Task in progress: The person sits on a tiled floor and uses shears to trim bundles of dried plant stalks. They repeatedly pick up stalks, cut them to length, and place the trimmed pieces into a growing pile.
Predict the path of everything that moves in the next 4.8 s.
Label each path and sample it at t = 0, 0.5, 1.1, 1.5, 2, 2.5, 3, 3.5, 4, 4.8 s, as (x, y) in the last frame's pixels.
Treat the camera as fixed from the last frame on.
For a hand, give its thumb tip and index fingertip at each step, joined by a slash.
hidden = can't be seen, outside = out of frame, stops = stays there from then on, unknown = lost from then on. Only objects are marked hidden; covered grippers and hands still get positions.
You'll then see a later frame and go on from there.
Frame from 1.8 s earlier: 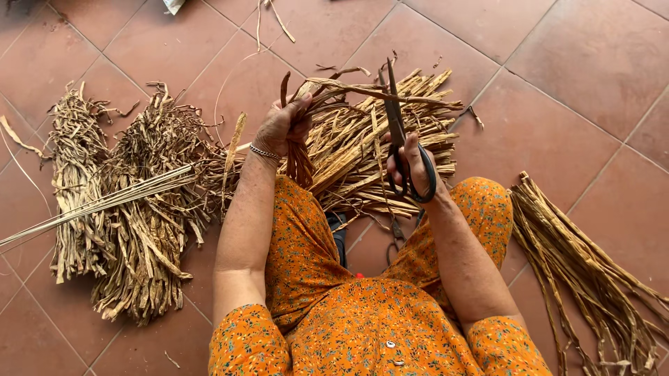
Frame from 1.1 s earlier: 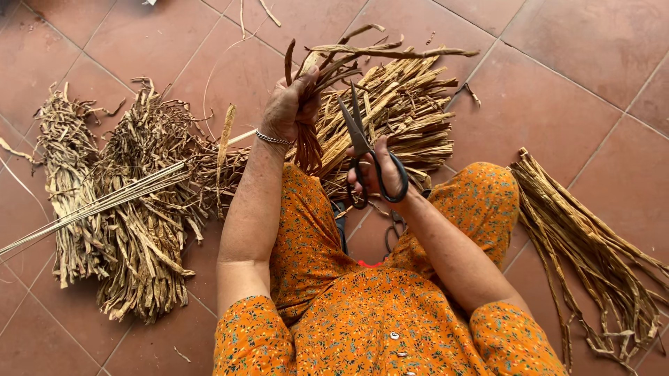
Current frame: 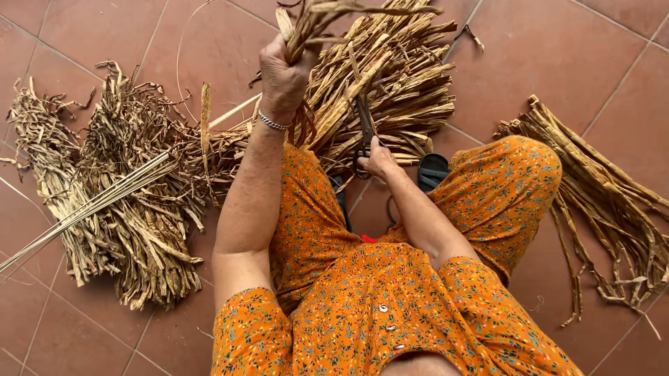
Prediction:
large black-handled shears: (367, 134) (375, 135) (385, 136) stops
bundle of dried stalks: (300, 52) (354, 66) (665, 150) (647, 170) hidden hidden hidden hidden hidden hidden
bundle of dried stalks: hidden hidden hidden hidden hidden (352, 112) (339, 117) (343, 147) (396, 172) (495, 134)
left hand: (317, 33)/(317, 29) (375, 70)/(373, 55) (392, 61)/(397, 49) (413, 56)/(415, 52) (351, 109)/(340, 98) (360, 132)/(339, 101) (335, 129)/(334, 124) (348, 155)/(341, 135) (362, 181)/(394, 167) (333, 188)/(318, 157)
right hand: (348, 152)/(372, 126) (309, 120)/(326, 81) outside outside (605, 173)/(592, 185) unknown

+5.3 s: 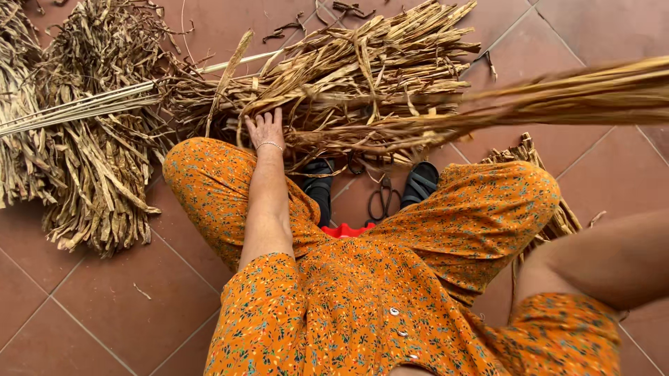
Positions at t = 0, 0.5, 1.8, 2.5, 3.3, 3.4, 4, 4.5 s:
bundle of dried stalks: (501, 109) (531, 122) (433, 106) (421, 88) (419, 86) (416, 84) (425, 88) (414, 78)
left hand: (283, 136)/(278, 99) (317, 100)/(315, 91) (395, 28)/(411, 28) (420, 51)/(421, 41) (419, 55)/(419, 40) (418, 54)/(421, 41) (426, 81)/(436, 51) (413, 52)/(419, 42)

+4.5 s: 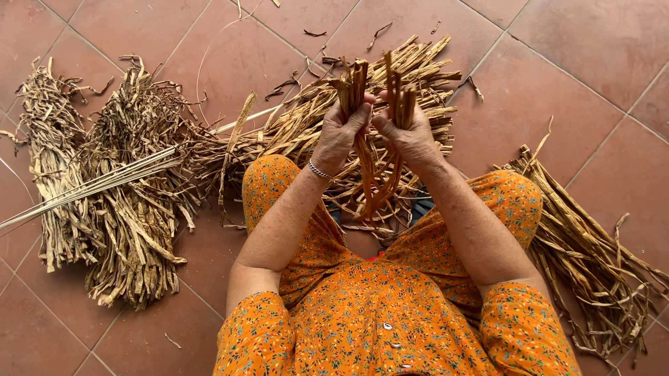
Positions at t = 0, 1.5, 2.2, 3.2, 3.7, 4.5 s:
bundle of dried stalks: (373, 131) (378, 140) (381, 141) (383, 146) (364, 122) (252, 133)
left hand: (368, 111)/(374, 101) (385, 132)/(389, 121) (386, 138)/(390, 123) (397, 159)/(398, 141) (373, 105)/(381, 104) (74, 113)/(91, 111)
right hand: (377, 117)/(378, 93) (395, 108)/(375, 114) (420, 91)/(393, 74) (384, 125)/(376, 92) (360, 175)/(383, 87) (392, 149)/(394, 134)

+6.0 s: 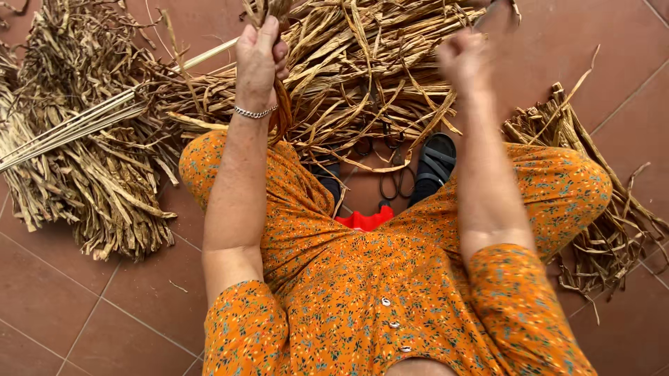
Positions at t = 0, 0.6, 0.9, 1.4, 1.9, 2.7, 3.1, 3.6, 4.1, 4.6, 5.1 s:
large black-handled shears: (376, 121) (376, 121) (376, 105) (379, 97) (411, 89) (357, 74) (356, 79) (363, 86) (375, 91) (384, 91) (381, 86)
bundle of dried stalks: (276, 73) (283, 61) (285, 58) (296, 39) (304, 54) (319, 60) (307, 66) (305, 66) (293, 76) (305, 72) (293, 54)
left hand: (273, 17)/(277, 31) (281, 9)/(292, 17) (282, 6)/(293, 12) (294, 2)/(300, 20) (303, 16)/(306, 33) (336, 56)/(341, 70) (321, 51)/(329, 65) (321, 51)/(313, 42) (307, 56)/(305, 59) (326, 62)/(323, 61) (309, 38)/(308, 36)
right hand: (442, 49)/(448, 45) (362, 119)/(367, 101) (368, 107)/(360, 102) (367, 102)/(389, 87) (393, 92)/(407, 87) (351, 116)/(356, 94) (352, 129)/(385, 85) (353, 139)/(367, 96) (392, 128)/(368, 113) (396, 112)/(378, 117) (389, 119)/(380, 119)

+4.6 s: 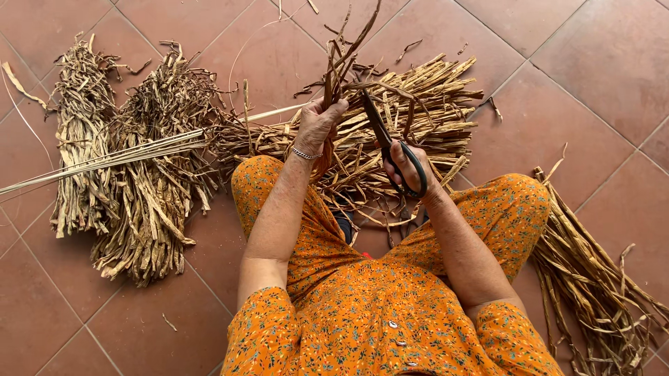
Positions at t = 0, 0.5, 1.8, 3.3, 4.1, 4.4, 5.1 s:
large black-handled shears: (388, 146) (387, 144) (427, 122) (407, 130) (417, 124) (390, 143) (375, 140)
bundle of dried stalks: (330, 107) (323, 95) (335, 113) (340, 110) (322, 100) (316, 104) (315, 102)
left hand: (346, 99)/(344, 102) (337, 85)/(336, 86) (342, 119)/(345, 119) (350, 109)/(348, 96) (322, 89)/(329, 95) (311, 84)/(319, 89) (324, 91)/(325, 91)
right hand: (395, 141)/(381, 152) (389, 149)/(383, 157) (433, 124)/(417, 125) (397, 133)/(402, 115) (407, 134)/(410, 109) (384, 151)/(387, 126) (375, 146)/(372, 134)

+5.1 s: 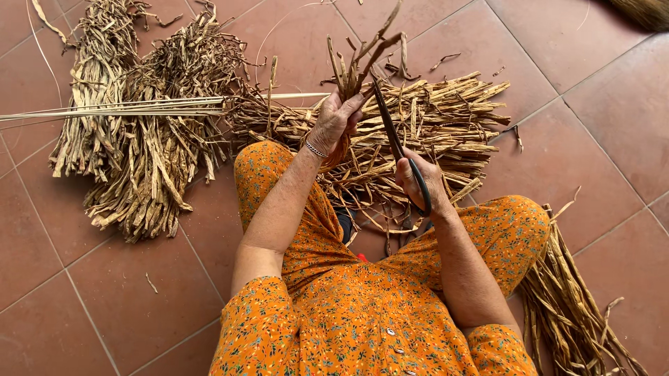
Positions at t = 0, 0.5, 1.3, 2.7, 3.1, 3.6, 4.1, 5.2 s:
large black-handled shears: (400, 155) (391, 153) (420, 133) (380, 166) stops
bundle of dried stalks: (347, 102) (347, 104) (331, 101) (430, 149) (608, 234) (597, 327) (592, 314) (592, 314)
left hand: (360, 94)/(360, 93) (362, 93)/(361, 94) (348, 86)/(344, 92) unknown
right hand: (400, 161)/(397, 147) (391, 157)/(383, 162) (414, 132)/(403, 138) (467, 106)/(479, 94) outside (664, 370)/(656, 359) (578, 318)/(573, 322) (524, 168)/(520, 167)

